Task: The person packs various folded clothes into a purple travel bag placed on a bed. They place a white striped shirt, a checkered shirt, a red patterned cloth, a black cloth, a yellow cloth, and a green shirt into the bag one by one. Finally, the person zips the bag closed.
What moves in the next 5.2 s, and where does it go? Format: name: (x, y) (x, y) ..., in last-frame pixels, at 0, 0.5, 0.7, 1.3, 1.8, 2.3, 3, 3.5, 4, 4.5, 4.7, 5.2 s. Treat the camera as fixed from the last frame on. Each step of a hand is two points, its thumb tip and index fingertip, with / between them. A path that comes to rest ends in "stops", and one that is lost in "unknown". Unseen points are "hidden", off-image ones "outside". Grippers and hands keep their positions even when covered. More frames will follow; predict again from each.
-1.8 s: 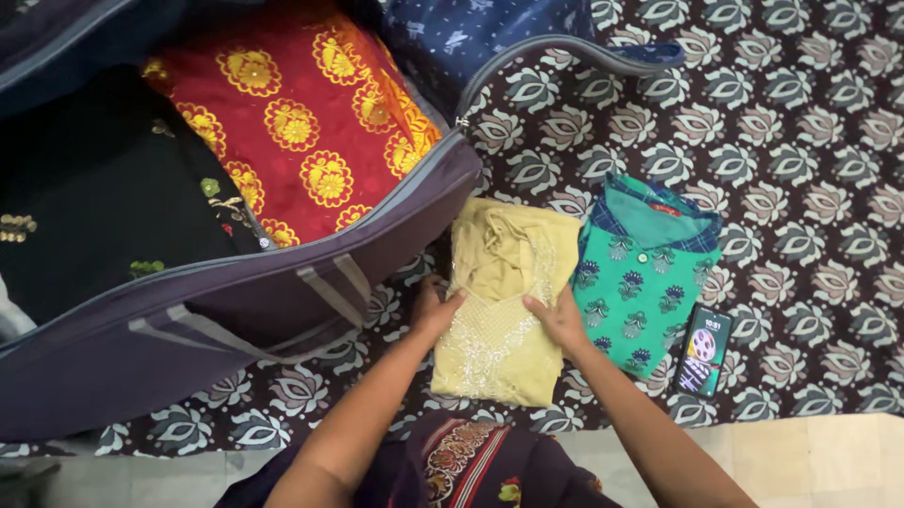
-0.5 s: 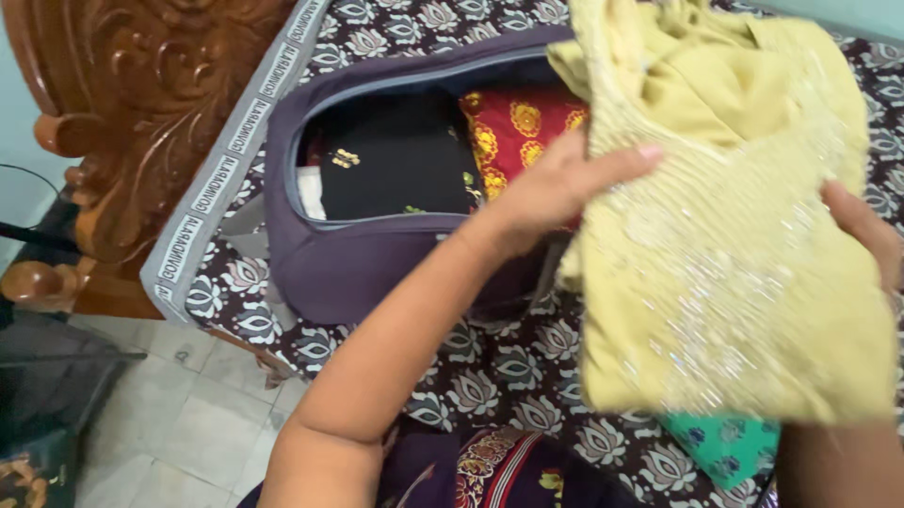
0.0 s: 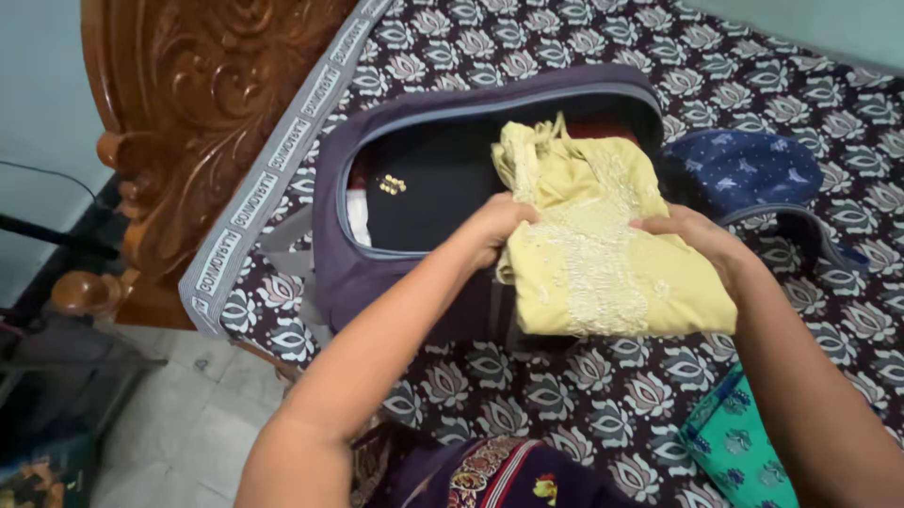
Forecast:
folded yellow embroidered garment: (600, 237) (502, 218) (481, 209) (458, 211) (458, 197) (444, 185) (453, 198) (450, 207) (448, 213) (444, 209) (449, 210) (449, 198)
left hand: (534, 215)/(545, 206) (450, 217)/(455, 189) (434, 216)/(434, 189) (436, 276)/(429, 232) (438, 228)/(409, 167) (438, 245)/(420, 233) (400, 187)/(382, 170) (402, 177)/(378, 152) (447, 205)/(411, 158) (440, 188)/(401, 163) (468, 203)/(452, 159) (491, 227)/(483, 170)
right hand: (634, 224)/(621, 213) (536, 219)/(527, 190) (514, 215)/(511, 185) (504, 270)/(524, 189) (503, 191)/(537, 140) (469, 218)/(466, 164) (481, 175)/(505, 126) (490, 187)/(484, 133) (465, 229)/(457, 193) (456, 233)/(448, 188) (471, 256)/(470, 176) (521, 228)/(534, 168)

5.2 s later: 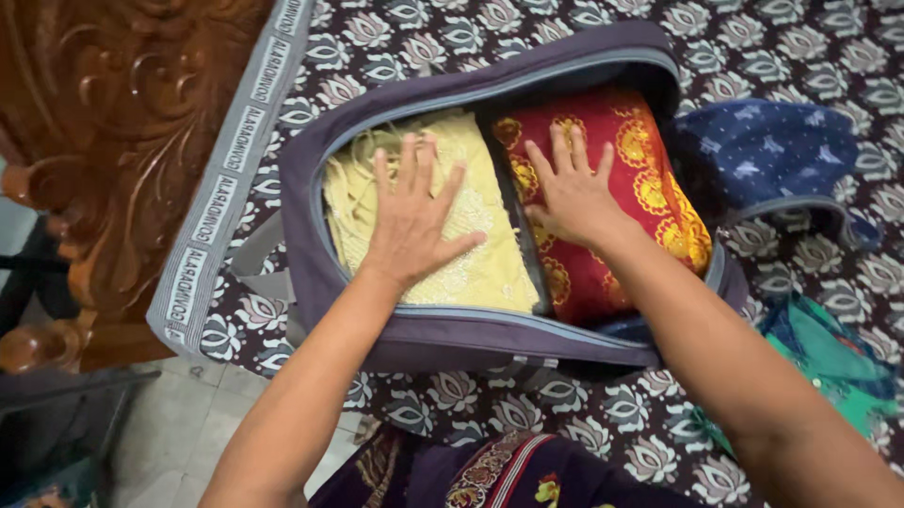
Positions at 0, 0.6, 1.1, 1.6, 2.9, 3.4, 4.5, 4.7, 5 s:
folded green patterned shirt: (812, 370) (812, 370) (812, 370) (812, 370) (775, 376) (791, 383) (557, 94) (560, 164) (566, 147)
left hand: (485, 237)/(463, 166) (507, 263)/(497, 185) (504, 266)/(500, 196) (656, 281)/(654, 233) (711, 371)/(687, 355) (754, 399)/(760, 371) (512, 190)/(507, 141) (526, 249)/(527, 226) (523, 199)/(500, 172)
right hand: (518, 219)/(524, 144) (517, 236)/(516, 163) (544, 268)/(526, 186) (657, 225)/(664, 178) (734, 431)/(729, 386) (813, 394)/(779, 394) (622, 98)/(616, 75) (611, 151)/(598, 137) (615, 118)/(609, 104)

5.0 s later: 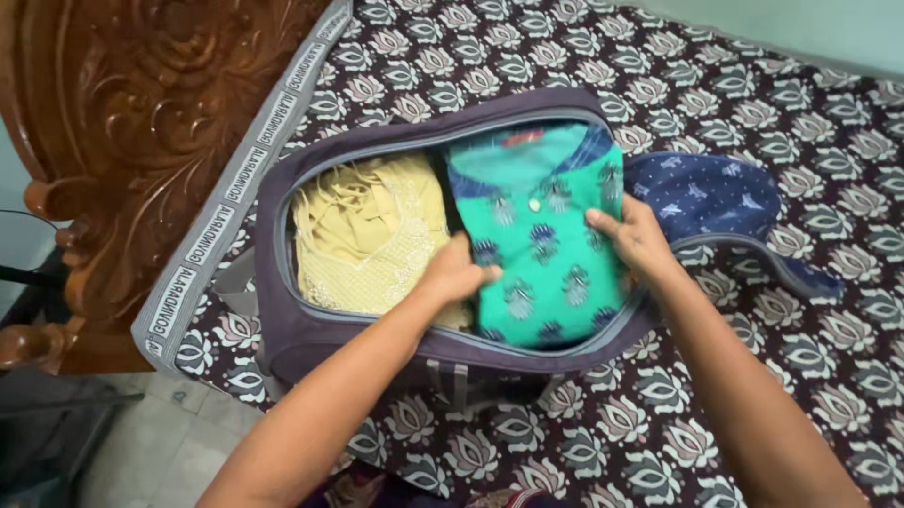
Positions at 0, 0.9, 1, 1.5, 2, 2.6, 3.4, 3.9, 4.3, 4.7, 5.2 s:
folded green patterned shirt: (540, 236) (518, 238) (516, 238) (514, 242) (527, 243) (546, 265) stops
purple travel bag: (452, 251) (452, 251) (452, 251) (452, 251) (452, 251) (452, 251) (452, 251) (452, 251) (444, 257) (449, 259) (457, 274)
left hand: (497, 276)/(480, 248) (512, 268)/(499, 183) (509, 279)/(503, 189) (518, 279)/(501, 194) (505, 269)/(480, 196) (421, 357)/(417, 257) (484, 347)/(480, 277) (482, 321)/(471, 268) (447, 206)/(445, 152) (432, 183)/(421, 163) (450, 193)/(445, 173)
right hand: (583, 218)/(581, 205) (513, 262)/(523, 193) (517, 267)/(526, 200) (518, 274)/(530, 213) (528, 331)/(520, 230) (508, 331)/(516, 228) (526, 331)/(532, 234) (622, 260)/(640, 247) (639, 290)/(664, 261) (642, 302)/(642, 280) (648, 333)/(657, 311)

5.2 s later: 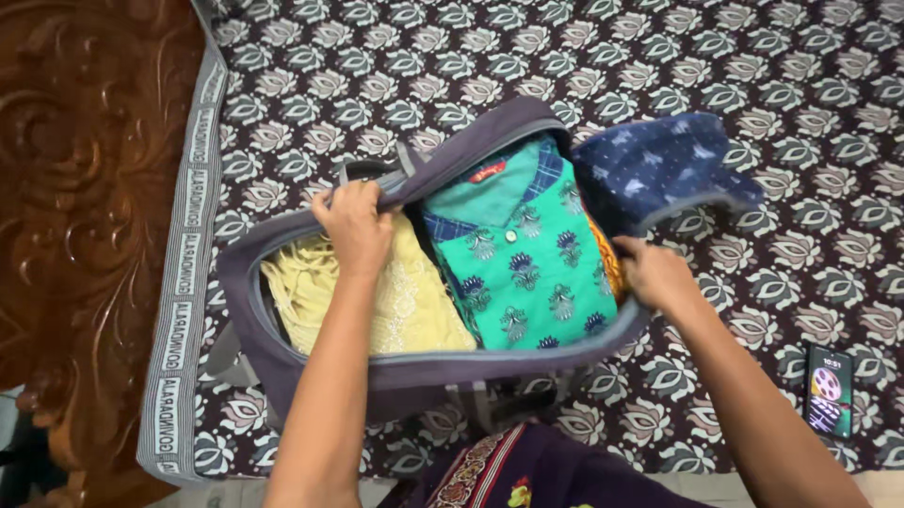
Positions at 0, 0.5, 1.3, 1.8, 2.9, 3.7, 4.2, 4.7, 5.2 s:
purple travel bag: (435, 275) (445, 265) (443, 274) (444, 273) (454, 271) (425, 272) (408, 286) (422, 278) (418, 277)
left hand: (392, 208)/(379, 192) (416, 185)/(398, 170) outside/(21, 230) (432, 195)/(423, 161) (453, 182)/(451, 147) (374, 180)/(362, 159) (320, 186)/(323, 182) (214, 219)/(220, 220) (214, 299)/(213, 289)
right hand: (622, 256)/(623, 234) (646, 150)/(651, 138) (611, 175)/(588, 144) (576, 176)/(579, 161) (577, 164)/(578, 163) (365, 170)/(381, 168) (334, 210)/(327, 172) (341, 204)/(347, 191) (323, 220)/(322, 197)

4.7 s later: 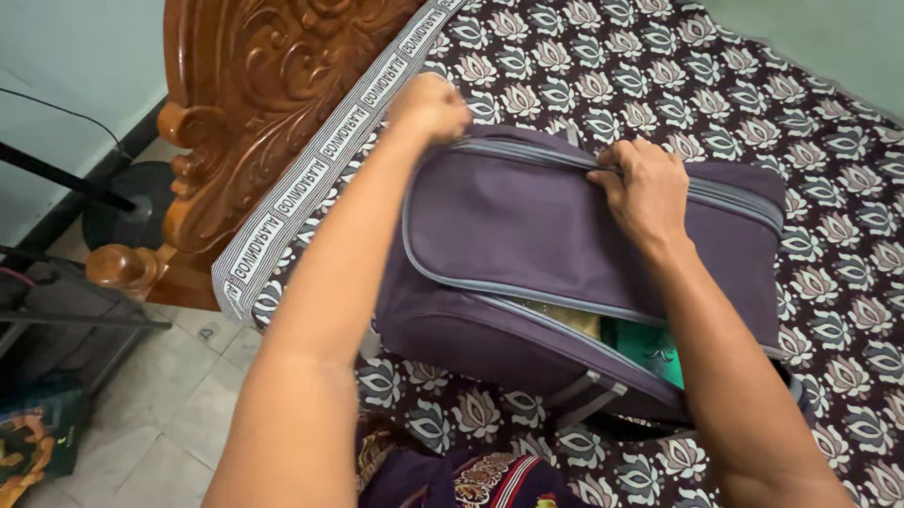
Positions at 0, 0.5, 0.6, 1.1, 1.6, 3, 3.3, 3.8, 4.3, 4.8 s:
purple travel bag: (579, 275) (579, 272) (582, 268) (587, 268) (589, 268) (596, 260) (598, 263) (592, 261) (590, 262) (585, 266)
left hand: (462, 117)/(463, 120) (413, 181)/(417, 172) (418, 186)/(418, 177) (406, 181)/(412, 174) (409, 185)/(412, 181) (453, 299)/(449, 293) (454, 298)/(465, 275) (454, 289)/(454, 285) (536, 313)/(529, 287) (540, 315)/(533, 304)
right hand: (590, 173)/(606, 166) (569, 177)/(583, 157) (522, 183)/(530, 153) (451, 173)/(457, 163) (457, 164)/(460, 162) (460, 305)/(471, 292) (473, 296)/(478, 287) (478, 297)/(474, 288) (551, 299)/(552, 281) (559, 307)/(560, 291)

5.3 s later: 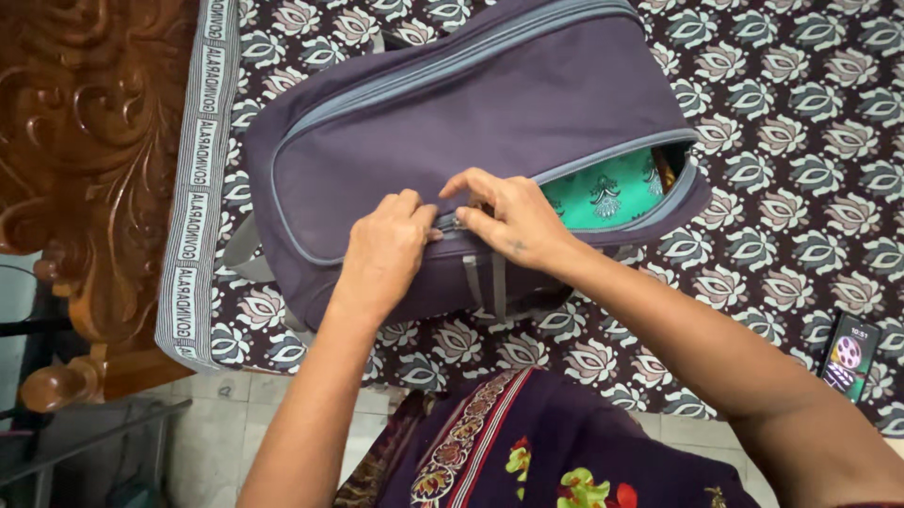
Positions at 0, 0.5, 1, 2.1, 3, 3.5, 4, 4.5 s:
purple travel bag: (473, 162) (478, 158) (480, 158) (470, 161) (466, 166) (459, 168) (449, 168) (454, 176)
left hand: (436, 235)/(427, 222) (424, 241)/(427, 234) (425, 242)/(426, 236) (461, 226)/(459, 223) (477, 231)/(465, 221) (473, 229)/(461, 214) (400, 231)/(394, 221) (335, 251)/(321, 228)
right hand: (462, 216)/(449, 189) (456, 219)/(452, 205) (469, 213)/(455, 194) (509, 202)/(502, 187) (510, 210)/(504, 193) (485, 212)/(474, 185) (408, 238)/(404, 199) (382, 252)/(367, 225)

